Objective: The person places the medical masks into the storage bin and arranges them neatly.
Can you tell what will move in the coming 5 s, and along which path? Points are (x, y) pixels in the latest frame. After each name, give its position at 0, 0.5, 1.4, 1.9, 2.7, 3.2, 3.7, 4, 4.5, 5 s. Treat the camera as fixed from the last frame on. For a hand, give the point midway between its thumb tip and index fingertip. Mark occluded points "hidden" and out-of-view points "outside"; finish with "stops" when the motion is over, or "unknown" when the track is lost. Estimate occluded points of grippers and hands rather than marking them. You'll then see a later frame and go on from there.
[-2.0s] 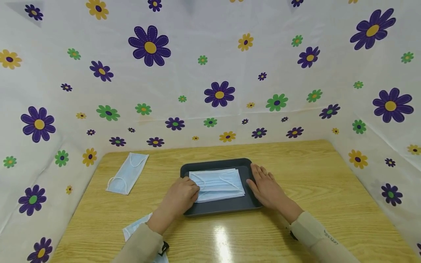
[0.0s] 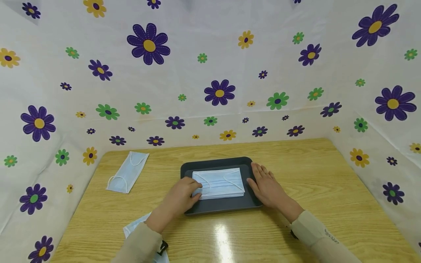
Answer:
light blue medical mask: (128, 172) (128, 172) (130, 172) (130, 172) (131, 177) (133, 180) (133, 180) (134, 180) (137, 177) (138, 181)
left hand: (203, 189) (169, 173) (126, 173) (125, 175) (130, 187) (127, 177) (125, 167) (124, 169) (121, 181) (123, 180)

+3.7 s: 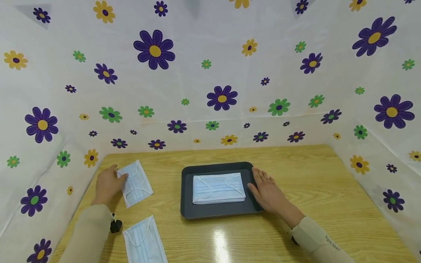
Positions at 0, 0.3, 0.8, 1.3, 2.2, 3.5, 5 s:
light blue medical mask: (134, 183) (134, 183) (138, 180) (139, 184) (143, 190) (147, 179) (193, 179)
left hand: (125, 170) (125, 172) (121, 184) (123, 183) (130, 188) (132, 179) (177, 175)

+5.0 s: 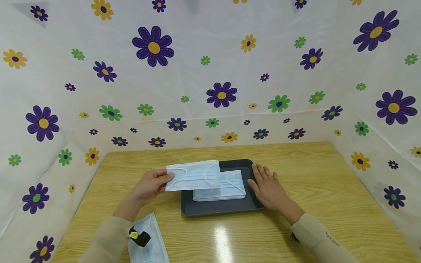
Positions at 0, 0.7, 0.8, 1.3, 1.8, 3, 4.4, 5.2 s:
light blue medical mask: (193, 176) (208, 176) (210, 176) (216, 180) (218, 182) stops
left hand: (177, 173) (193, 171) (194, 171) (201, 174) (198, 176) (198, 174) (155, 192) (155, 213)

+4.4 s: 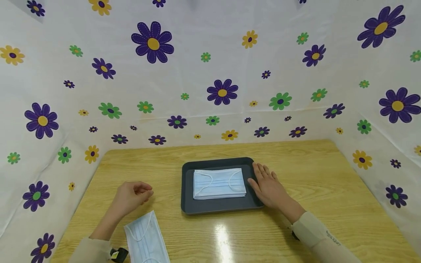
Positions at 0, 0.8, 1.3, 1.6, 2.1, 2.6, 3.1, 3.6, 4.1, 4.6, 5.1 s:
light blue medical mask: (147, 240) (147, 240) (147, 241) (148, 242) (157, 221) (155, 218) (152, 213) (148, 202) (147, 192) (159, 183) (180, 177)
left hand: (156, 190) (155, 211) (156, 213) (155, 213) (146, 197) (146, 195) (141, 194) (135, 188) (132, 182) (143, 174) (162, 166)

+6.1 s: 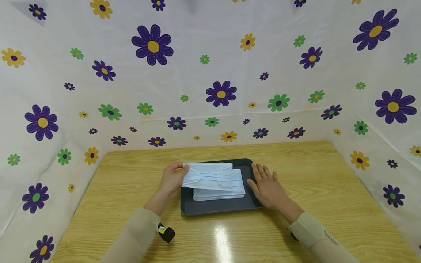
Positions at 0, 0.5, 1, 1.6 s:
light blue medical mask: (208, 176) (216, 178) (217, 181) (219, 182)
left hand: (190, 165) (198, 165) (196, 169) (198, 170)

